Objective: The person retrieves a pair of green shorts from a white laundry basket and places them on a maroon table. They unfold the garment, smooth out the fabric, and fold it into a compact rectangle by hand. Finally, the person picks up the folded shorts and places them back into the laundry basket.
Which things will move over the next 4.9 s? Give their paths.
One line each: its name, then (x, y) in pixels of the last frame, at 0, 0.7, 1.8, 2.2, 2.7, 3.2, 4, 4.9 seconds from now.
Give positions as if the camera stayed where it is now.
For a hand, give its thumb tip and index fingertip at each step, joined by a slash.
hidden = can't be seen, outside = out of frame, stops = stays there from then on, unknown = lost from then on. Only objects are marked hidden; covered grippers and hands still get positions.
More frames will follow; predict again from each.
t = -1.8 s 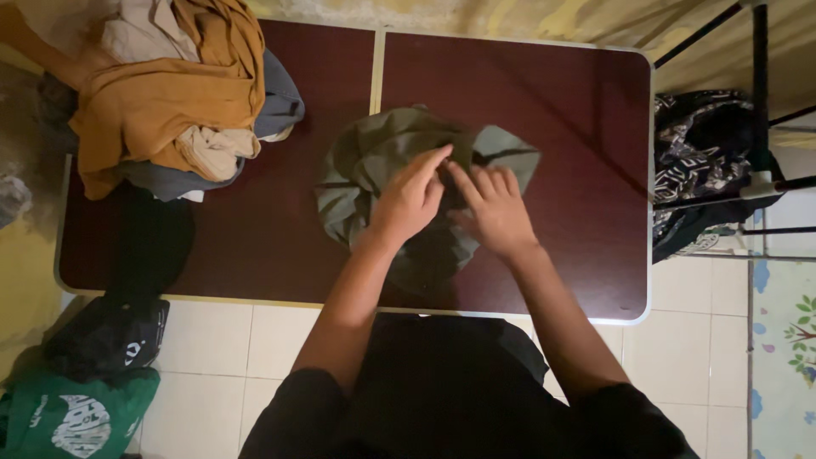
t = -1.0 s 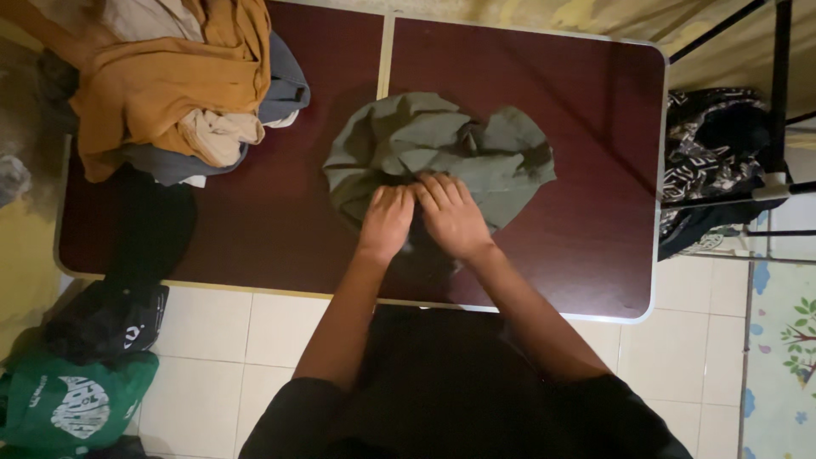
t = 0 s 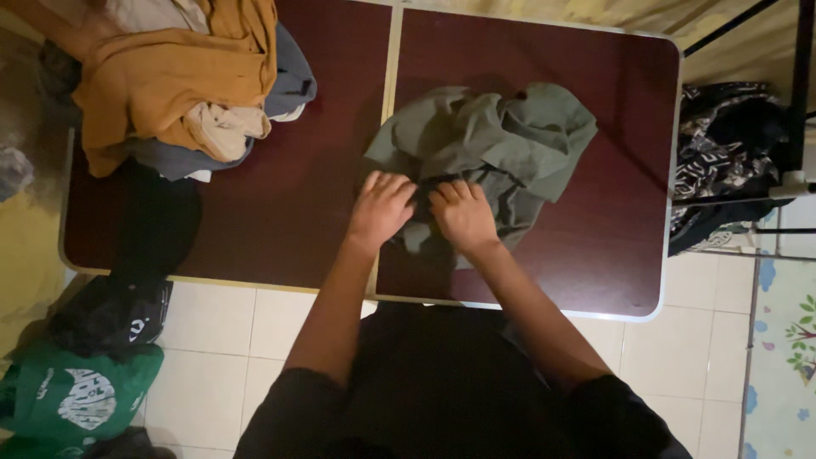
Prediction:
olive green shorts: (478, 166) (488, 172) (485, 177) (482, 177) (491, 181) (486, 185) (487, 183) (488, 172)
left hand: (411, 207)/(411, 189) (431, 229)/(427, 232) (400, 187)/(405, 173) (405, 199)/(411, 187) (429, 186)/(427, 184) (415, 202)/(425, 189) (410, 189)/(417, 179) (417, 191)/(412, 186)
right hand: (433, 210)/(432, 198) (469, 188)/(469, 174) (511, 147)/(505, 141) (501, 174)/(494, 155) (457, 188)/(445, 174) (497, 149)/(489, 139) (451, 189)/(431, 173) (478, 223)/(479, 210)

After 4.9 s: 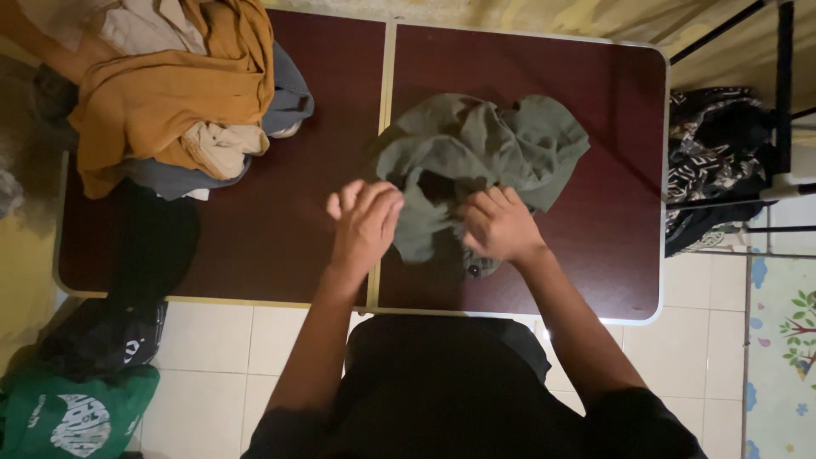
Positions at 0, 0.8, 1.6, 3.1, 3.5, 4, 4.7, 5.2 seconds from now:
olive green shorts: (474, 176) (473, 172) (465, 173) (453, 179) (467, 172) (457, 166) (477, 180) (476, 173)
left hand: (405, 200)/(401, 195) (386, 191)/(389, 182) (360, 196)/(375, 179) (316, 178)/(317, 170) (379, 198)/(388, 161) (417, 183)/(423, 159) (408, 199)/(407, 198) (403, 232)/(375, 199)
right hand: (470, 227)/(469, 214) (465, 168)/(455, 158) (466, 180)/(455, 163) (480, 163)/(478, 157) (454, 184)/(460, 167) (452, 195)/(442, 184) (528, 170)/(530, 158) (481, 220)/(462, 207)

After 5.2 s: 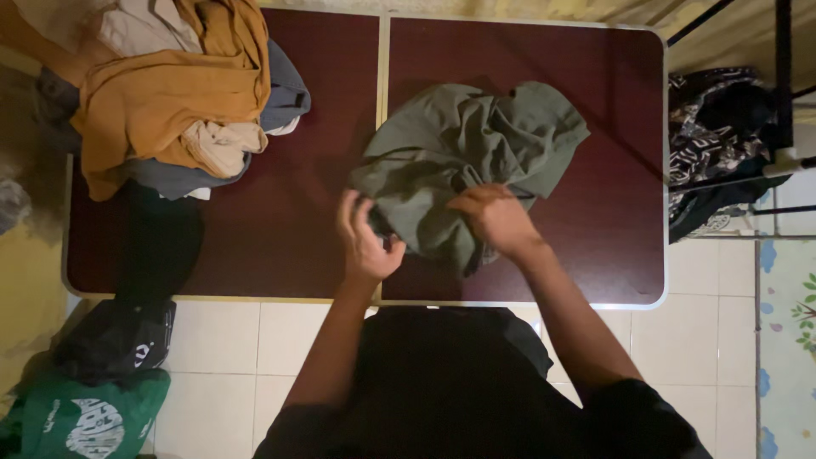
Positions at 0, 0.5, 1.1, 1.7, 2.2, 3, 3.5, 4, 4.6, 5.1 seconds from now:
olive green shorts: (465, 168) (470, 171) (465, 179) (463, 166) (470, 179) (468, 162) (463, 190) (455, 201) (473, 169) (468, 186)
left hand: (395, 232)/(364, 200) (376, 200)/(382, 160) (385, 221)/(355, 186) (363, 170)/(369, 161) (403, 258)/(413, 232) (370, 233)/(382, 219) (388, 225)/(375, 187) (393, 175)/(393, 133) (386, 135)/(384, 111) (400, 157)/(395, 124)
right hand: (473, 215)/(453, 203) (459, 220)/(477, 177) (503, 200)/(494, 185) (588, 167)/(586, 156) (502, 253)/(518, 216) (543, 224)/(542, 212) (525, 222)/(529, 222) (490, 146)/(520, 130) (571, 140)/(577, 127) (538, 176)/(554, 144)

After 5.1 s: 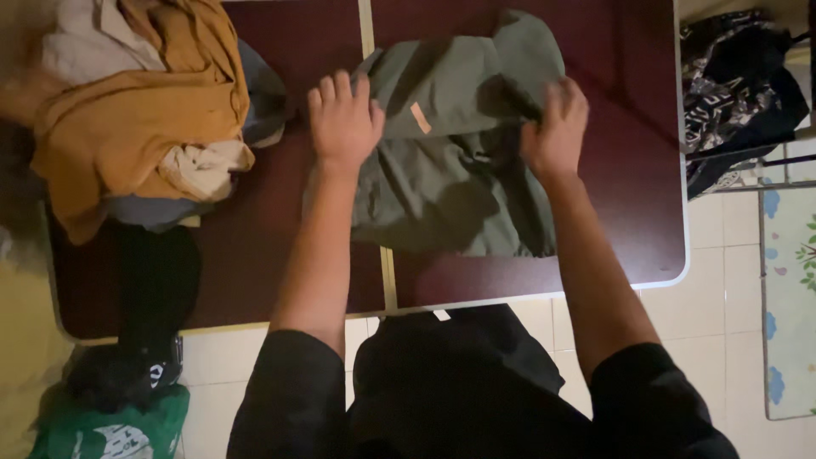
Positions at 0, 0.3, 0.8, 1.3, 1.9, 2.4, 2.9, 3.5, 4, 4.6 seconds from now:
olive green shorts: (453, 143) (460, 158) (454, 156) (452, 138) (430, 140) (428, 141) (422, 146) (404, 160) (367, 171) (223, 278)
left hand: (371, 115)/(361, 75) (371, 122)/(368, 86) (328, 75)/(309, 58) (383, 259)/(363, 206) (353, 240)/(355, 223) (364, 236)/(365, 223) (355, 248)/(360, 235) (347, 263)/(336, 240) (293, 249)/(288, 240) (67, 286)/(46, 294)
right hand: (533, 123)/(551, 84) (524, 128)/(534, 97) (564, 102)/(575, 84) (522, 230)/(550, 190) (483, 254)/(480, 234) (492, 241)/(484, 223) (491, 240)/(482, 227) (481, 245)/(470, 232) (454, 249)/(445, 240) (393, 255)/(387, 250)

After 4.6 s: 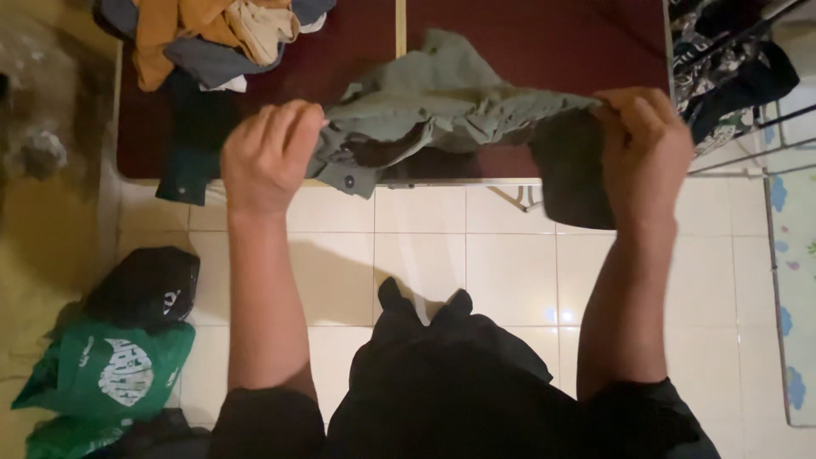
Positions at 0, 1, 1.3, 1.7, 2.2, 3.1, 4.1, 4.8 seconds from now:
olive green shorts: (456, 117) (434, 117) (452, 76) (457, 113) (456, 120) (466, 152) (465, 157) (476, 153)
left hand: (320, 109)/(310, 108) (272, 89)/(280, 80) unknown
right hand: (611, 108)/(605, 104) (569, 81)/(562, 69) (630, 36)/(630, 13) (558, 98)/(559, 84) (550, 116)/(549, 105) (553, 111)/(554, 108) (553, 124)/(556, 119) (565, 119)/(566, 112)

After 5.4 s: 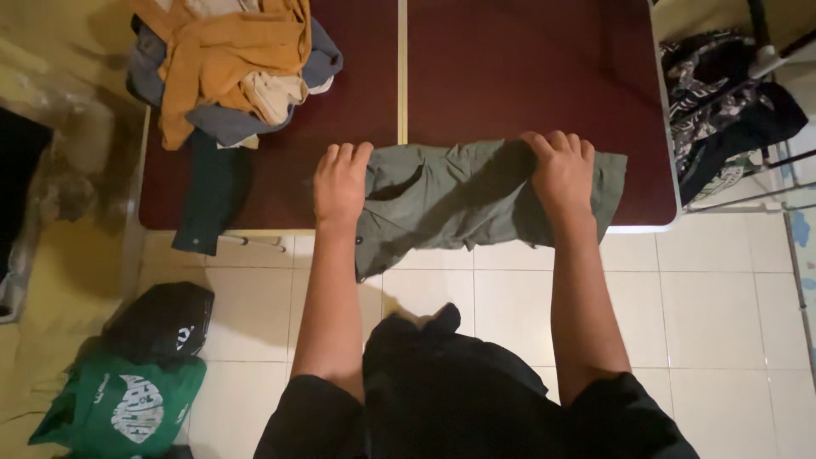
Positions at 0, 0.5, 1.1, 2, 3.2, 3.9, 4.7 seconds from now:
olive green shorts: (459, 198) (480, 199) (485, 194) (494, 166) (506, 135) (508, 111) (516, 89)
left hand: (356, 163)/(364, 151) (389, 132)/(396, 127) (412, 115)/(414, 108) (476, 161)/(456, 116) (498, 142)/(473, 97) (498, 149)/(483, 112) (496, 156)/(488, 121)
right hand: (545, 153)/(526, 136) (568, 128)/(555, 109) (535, 129)/(542, 106) (509, 159)/(534, 122) (514, 141)/(535, 107) (523, 145)/(539, 115) (530, 162)/(547, 131)

